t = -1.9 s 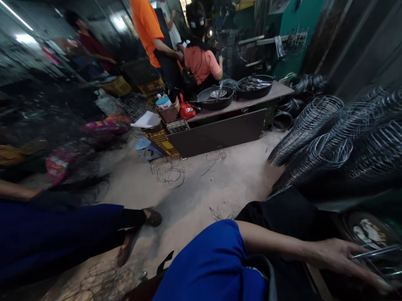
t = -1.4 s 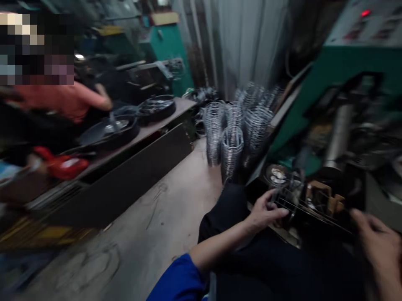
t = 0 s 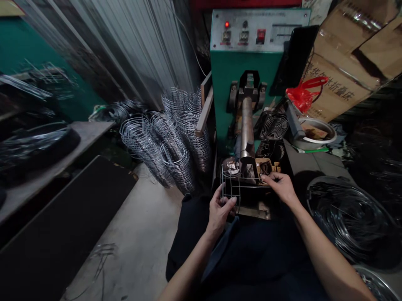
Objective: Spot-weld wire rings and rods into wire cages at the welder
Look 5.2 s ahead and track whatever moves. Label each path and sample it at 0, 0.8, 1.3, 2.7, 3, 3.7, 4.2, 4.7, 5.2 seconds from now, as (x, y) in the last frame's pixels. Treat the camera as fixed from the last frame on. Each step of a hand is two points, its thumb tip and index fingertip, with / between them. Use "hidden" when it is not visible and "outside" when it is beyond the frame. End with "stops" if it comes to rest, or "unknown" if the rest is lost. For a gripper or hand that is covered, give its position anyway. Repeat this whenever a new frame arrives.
curved wire cage: (240, 186) (241, 182) (242, 181) (232, 232) (238, 201) (241, 185) (242, 183) stops
right hand: (262, 177)/(275, 185) (260, 173)/(274, 181) (262, 172)/(275, 179) (264, 235)/(259, 230) (272, 206)/(279, 209) (265, 179)/(277, 186) (263, 175)/(276, 181) (263, 175)/(274, 180) (264, 172)/(278, 178)

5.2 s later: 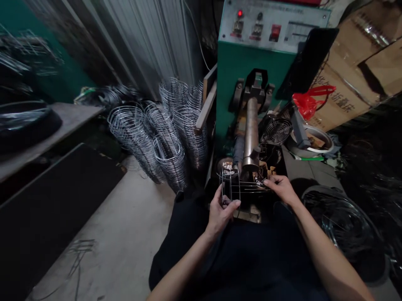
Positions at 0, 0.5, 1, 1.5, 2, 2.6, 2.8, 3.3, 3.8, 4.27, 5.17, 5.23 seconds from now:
curved wire cage: (241, 187) (240, 186) (242, 188) (240, 185) (240, 182) (242, 183) (253, 222) (241, 267) (242, 251) (244, 241) (243, 240) (243, 249)
left hand: (239, 200)/(224, 183) (239, 198)/(225, 181) (240, 201)/(225, 184) (237, 197)/(223, 181) (237, 191)/(225, 177) (238, 194)/(227, 180) (229, 240)/(228, 226) (233, 215)/(235, 209) (231, 195)/(233, 195) (229, 183)/(231, 186) (229, 183)/(230, 187) (230, 188)/(229, 188)
right hand: (264, 180)/(277, 187) (262, 178)/(276, 185) (270, 182)/(274, 185) (259, 183)/(264, 189) (258, 178)/(264, 185) (268, 184)/(270, 181) (289, 207)/(285, 198) (255, 216)/(250, 207) (250, 195)/(247, 194) (250, 184)/(248, 189) (253, 189)/(252, 195) (259, 192)/(259, 201)

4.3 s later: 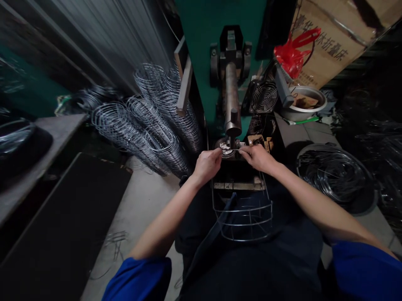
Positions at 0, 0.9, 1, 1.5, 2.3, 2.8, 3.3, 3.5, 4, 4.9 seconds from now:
curved wire cage: (241, 199) (240, 198) (241, 205) (257, 194) (234, 174) (224, 168) (218, 162) (217, 160) (217, 157) (253, 225)
small metal piece: hidden hidden hidden hidden (329, 187) (240, 160) (235, 153) (232, 151) (237, 148) hidden
left hand: (221, 155)/(223, 158) (221, 154)/(222, 158) (221, 158)/(221, 159) (248, 208)/(240, 194) (235, 192)/(220, 179) (226, 191)/(212, 177) (223, 183)/(208, 171) (222, 180)/(206, 169) (220, 177)/(206, 165) (218, 210)/(221, 210)
right hand: (241, 152)/(240, 157) (243, 155)/(245, 162) (249, 156)/(251, 165) (337, 196)/(323, 192) (326, 192)/(323, 190) (245, 168)/(237, 166) (237, 158)/(232, 157) (236, 155)/(229, 155) (240, 151)/(237, 151) (309, 177)/(309, 178)

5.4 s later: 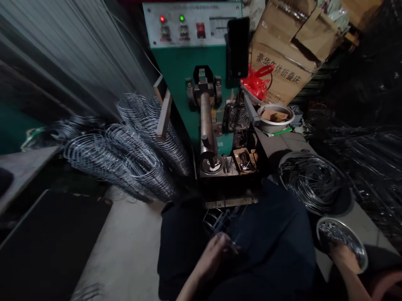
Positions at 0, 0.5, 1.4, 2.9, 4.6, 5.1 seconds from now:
curved wire cage: (225, 227) (224, 226) (203, 185) (196, 177) hidden hidden
small metal piece: hidden (319, 214) (218, 177) (218, 166) hidden hidden
left hand: (223, 238)/(229, 244) (222, 244)/(205, 227) (206, 197)/(189, 189) (198, 185)/(181, 177) unknown
right hand: (325, 241)/(333, 249) (316, 209)/(320, 214) (223, 183)/(215, 180) (221, 167)/(218, 167) (338, 203)/(338, 205) (310, 191)/(308, 189)

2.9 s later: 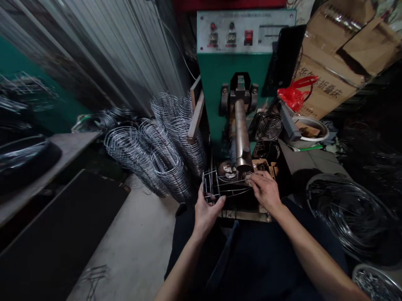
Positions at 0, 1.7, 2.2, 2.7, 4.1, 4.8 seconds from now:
curved wire cage: hidden hidden hidden (268, 280) (234, 194) (233, 188)
thin wire ring: hidden hidden hidden (357, 216) (243, 195) (240, 185)
right hand: (250, 180)/(246, 180) (394, 253)/(394, 255) (347, 225)/(344, 222) (362, 223)/(359, 223) (257, 190)/(264, 198) (255, 179)/(262, 186)

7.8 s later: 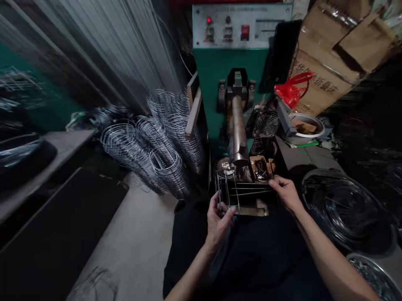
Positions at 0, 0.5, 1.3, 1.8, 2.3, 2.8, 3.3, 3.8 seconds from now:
curved wire cage: (231, 191) (232, 187) (233, 187) (232, 190) (224, 235) (228, 226) (231, 192) (232, 186)
thin wire ring: (244, 193) (244, 188) (244, 184) (246, 186) (254, 243) (246, 229) (244, 193) (242, 186)
thin wire ring: (247, 184) (245, 180) (244, 176) (248, 179) (254, 238) (247, 222) (244, 185) (241, 179)
left hand: (235, 206)/(220, 192) (235, 200)/(222, 188) (235, 195)/(223, 182) (230, 207)/(214, 186) (203, 244)/(197, 201) (223, 246)/(221, 228) (231, 206)/(223, 193) (232, 196)/(224, 185)
right hand: (270, 181)/(280, 190) (264, 175)/(277, 184) (262, 171)/(275, 178) (274, 185)/(278, 192) (266, 209)/(262, 208) (268, 219)/(265, 216) (263, 180)/(273, 187) (257, 174)/(268, 180)

